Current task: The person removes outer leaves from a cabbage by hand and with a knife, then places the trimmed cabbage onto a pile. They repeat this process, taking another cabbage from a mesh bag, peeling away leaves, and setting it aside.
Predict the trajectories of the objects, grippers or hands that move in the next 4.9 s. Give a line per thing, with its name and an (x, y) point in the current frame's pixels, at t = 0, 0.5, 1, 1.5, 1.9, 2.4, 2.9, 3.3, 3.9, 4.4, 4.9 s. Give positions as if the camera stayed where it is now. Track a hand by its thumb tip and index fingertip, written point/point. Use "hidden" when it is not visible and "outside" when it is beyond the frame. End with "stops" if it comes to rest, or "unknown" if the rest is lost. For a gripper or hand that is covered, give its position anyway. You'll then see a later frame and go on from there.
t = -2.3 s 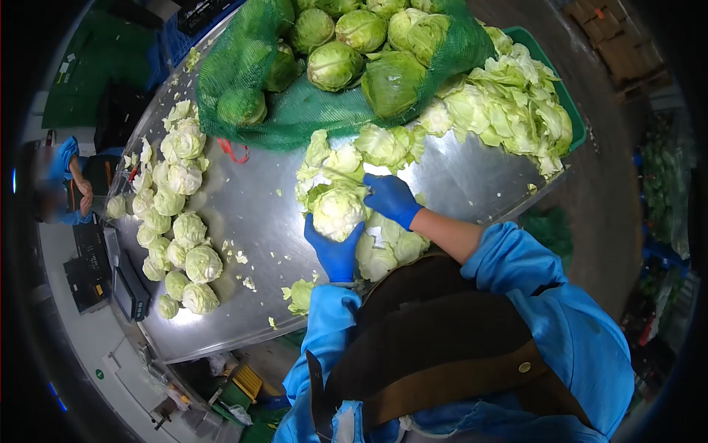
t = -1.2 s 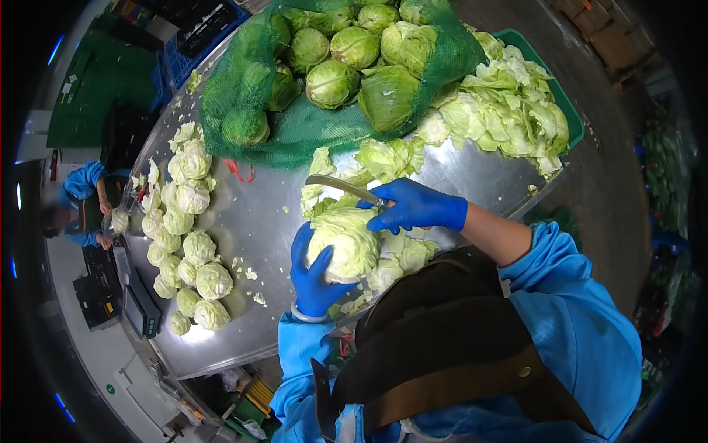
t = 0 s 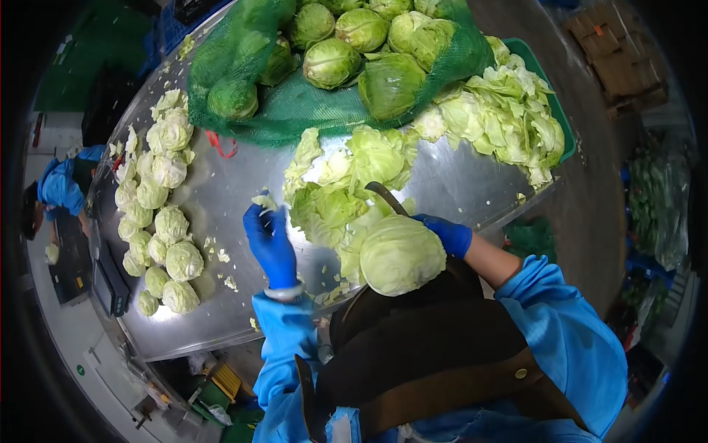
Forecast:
pale green cabbage: (402, 255) (389, 268) (376, 227) (407, 258) (377, 273) (378, 276) (374, 270) (327, 241) (140, 250) (139, 223) (139, 223)
small green cabbage: (332, 63) (332, 63) (332, 63) (332, 63) (332, 63) (332, 63) (332, 63) (332, 63) (332, 63) (330, 59) (316, 62)
curved knife: (388, 197) (384, 216) (393, 179) (392, 186) (367, 205) (350, 218) (361, 209) (363, 192) (351, 199) (369, 183) (388, 166)
bunch of loose cabbage leaves: (360, 177) (360, 177) (360, 177) (360, 177) (360, 177) (360, 177) (360, 177) (360, 177) (360, 177) (374, 173) (420, 149)
left hand: (291, 211)/(278, 199) (288, 209)/(268, 193) (355, 240)/(340, 215) (323, 222)/(316, 195) (327, 234)/(334, 223) (326, 256)/(324, 240) (297, 234)/(283, 208) (296, 252)/(300, 227) (151, 250)/(135, 245) (331, 82)/(312, 39) (281, 98)/(271, 90)
right hand: (408, 228)/(388, 226) (409, 258)/(376, 235) (402, 217)/(381, 198) (400, 230)/(378, 225) (391, 257)/(361, 226) (392, 276)/(356, 231) (375, 247)/(362, 231) (369, 208)/(362, 222) (356, 233)/(350, 224) (367, 226)/(348, 217) (406, 184)/(388, 169)

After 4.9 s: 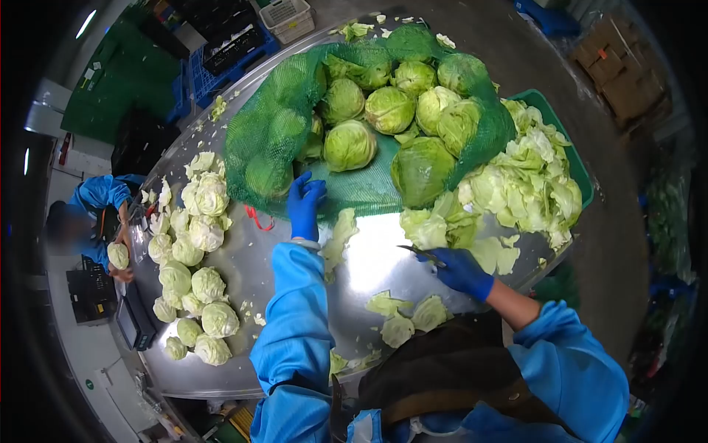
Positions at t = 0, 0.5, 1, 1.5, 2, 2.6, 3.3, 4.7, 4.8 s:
small green cabbage: (350, 146) (342, 149) (372, 277) (383, 270) (361, 287) (376, 286) (376, 300) (365, 297) (364, 294)
curved knife: (419, 253) (423, 275) (413, 264) (414, 269) (415, 273) (378, 270) (393, 230) (362, 267) (372, 256)
left hand: (319, 183)/(307, 172) (352, 158)/(316, 136) (386, 298)/(355, 260) (400, 286)/(364, 255) (374, 305)/(333, 281) (376, 286)/(341, 276) (391, 317)/(374, 284) (386, 316)/(343, 280) (386, 310)/(337, 280)
right hand: (436, 268)/(420, 256) (436, 297)/(424, 284) (432, 281)/(425, 264) (411, 281)/(409, 275) (429, 290)/(428, 286) (397, 282)/(385, 268) (399, 247)/(404, 237) (379, 290)/(377, 271) (387, 274)/(384, 260)

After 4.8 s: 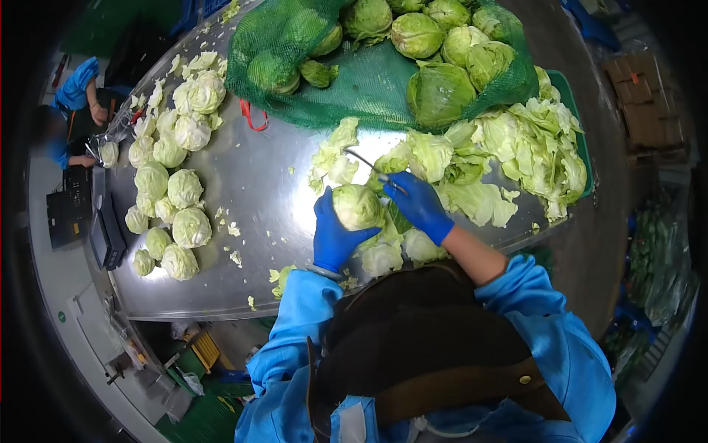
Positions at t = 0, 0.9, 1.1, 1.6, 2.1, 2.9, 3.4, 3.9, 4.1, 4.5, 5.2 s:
small green cabbage: (355, 208) (369, 224) (372, 221) (373, 205) (368, 201) (372, 201) (353, 215) (341, 203) (344, 207) (351, 232) (333, 225)
curved knife: (372, 167) (371, 189) (380, 177) (384, 188) (378, 186) (387, 174) (392, 167) (396, 159) (409, 174) (408, 156) (409, 180)
left hand: (376, 230)/(329, 188) (338, 218)/(337, 218) (313, 207)/(307, 201) (394, 221)/(350, 188) (391, 211)/(345, 189) (396, 215)/(347, 193) (363, 231)/(325, 207) (348, 227)/(312, 196) (351, 234)/(312, 186) (340, 237)/(323, 189) (298, 228)/(313, 195)
right hand: (385, 190)/(384, 176) (371, 224)/(384, 198) (376, 218)/(387, 196) (403, 210)/(396, 191) (398, 200)/(385, 180) (404, 203)/(392, 180) (388, 179)/(401, 163) (399, 196)/(397, 181) (397, 197)/(405, 167) (402, 177)/(414, 169) (407, 185)/(415, 182)

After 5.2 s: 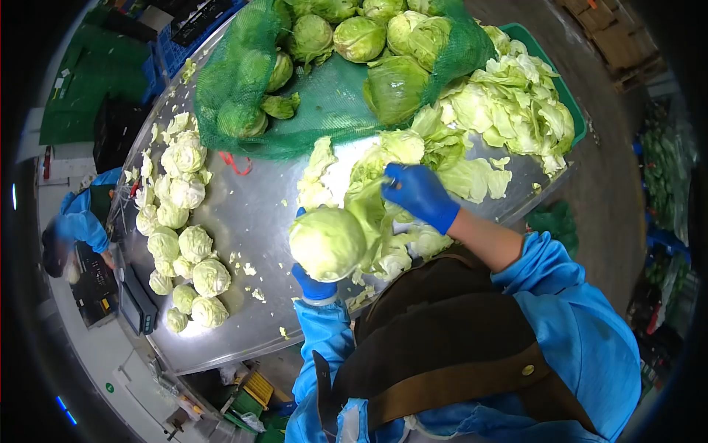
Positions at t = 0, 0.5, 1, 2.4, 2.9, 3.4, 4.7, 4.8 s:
small green cabbage: (327, 244) (296, 226) (322, 241) (355, 226) (288, 224) (181, 278) (178, 296) (178, 296)
large dark green cabbage: (396, 90) (396, 90) (396, 90) (396, 90) (396, 90) (396, 90) (375, 126) (371, 132)
curved knife: (385, 182) (360, 184) (328, 187) (393, 222) (305, 222) (357, 228) (403, 105) (383, 107)
left hand: (294, 255)/(304, 221) (351, 227)/(331, 202) (300, 262)/(290, 211) (348, 265)/(304, 205) (263, 256)/(280, 216) (190, 266)/(174, 268) (380, 168)/(334, 133) (380, 167)/(332, 134)
right hand: (383, 188)/(391, 182) (387, 194)/(377, 173) (354, 234)/(354, 208) (360, 181)/(351, 208) (312, 234)/(287, 213) (367, 233)/(355, 227) (421, 131)/(410, 94) (401, 132)/(394, 97)

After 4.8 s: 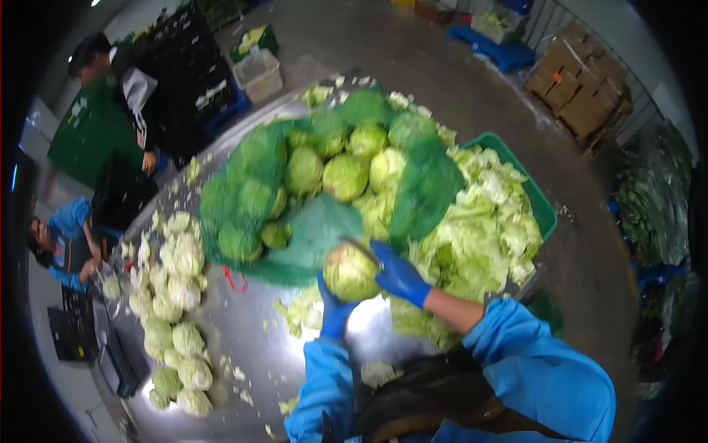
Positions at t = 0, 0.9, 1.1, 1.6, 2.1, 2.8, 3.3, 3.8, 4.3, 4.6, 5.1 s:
large dark green cabbage: (353, 271) (352, 350) (350, 350) (349, 347) (346, 343) (318, 358) (328, 369) (335, 365) (347, 370) (354, 350) (346, 352)
curved knife: (364, 250) (387, 350) (382, 348) hidden hidden (362, 312) (322, 342) (323, 316) (390, 297) (333, 330) (348, 288)
bunch of loose cabbage leaves: (442, 282) (442, 282) (442, 282) (442, 282) (442, 282) (442, 282) (442, 282) (442, 282) (422, 288) stops
left hand: (361, 300)/(320, 270) (376, 367)/(332, 338) (374, 366)/(329, 339) (371, 364)/(330, 336) (364, 362)/(320, 331) (321, 385)/(291, 354) (331, 374)/(300, 370) (343, 371)/(307, 370) (346, 380)/(314, 358) (350, 352)/(316, 350) (341, 351)/(319, 336)
right hand: (379, 273)/(374, 242) (392, 356)/(382, 339) (387, 358)/(383, 346) (382, 346)/(384, 340) (383, 344)/(382, 341) (372, 328)/(375, 322) (345, 350)/(336, 340) (336, 334)/(346, 325) (390, 306)/(386, 292) (357, 335)/(344, 324) (360, 302)/(356, 287)

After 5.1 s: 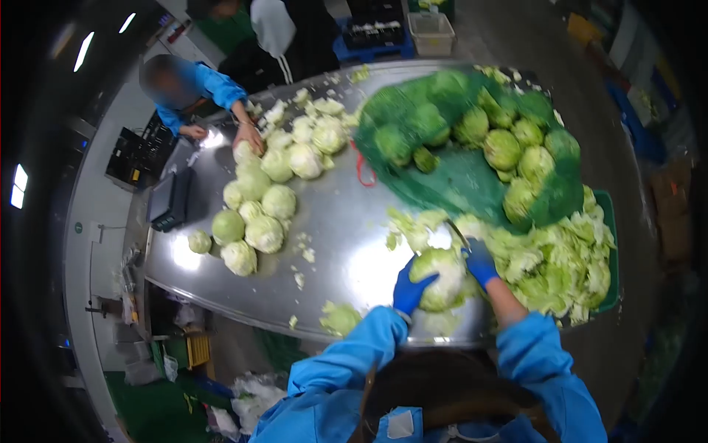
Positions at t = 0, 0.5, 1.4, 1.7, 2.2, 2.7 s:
curved knife: (459, 235) (439, 249) (453, 237) (473, 255) (455, 263) (463, 247)
left hand: (437, 275)/(422, 255) (432, 280)/(422, 246) (434, 290)/(410, 258) (434, 294)/(405, 252) (453, 285)/(427, 250) (452, 301)/(431, 265)
right hand: (461, 252)/(465, 238) (441, 276)/(445, 253) (458, 256)/(464, 250) (477, 263)/(478, 251) (466, 281)/(464, 267) (468, 257)/(469, 253)

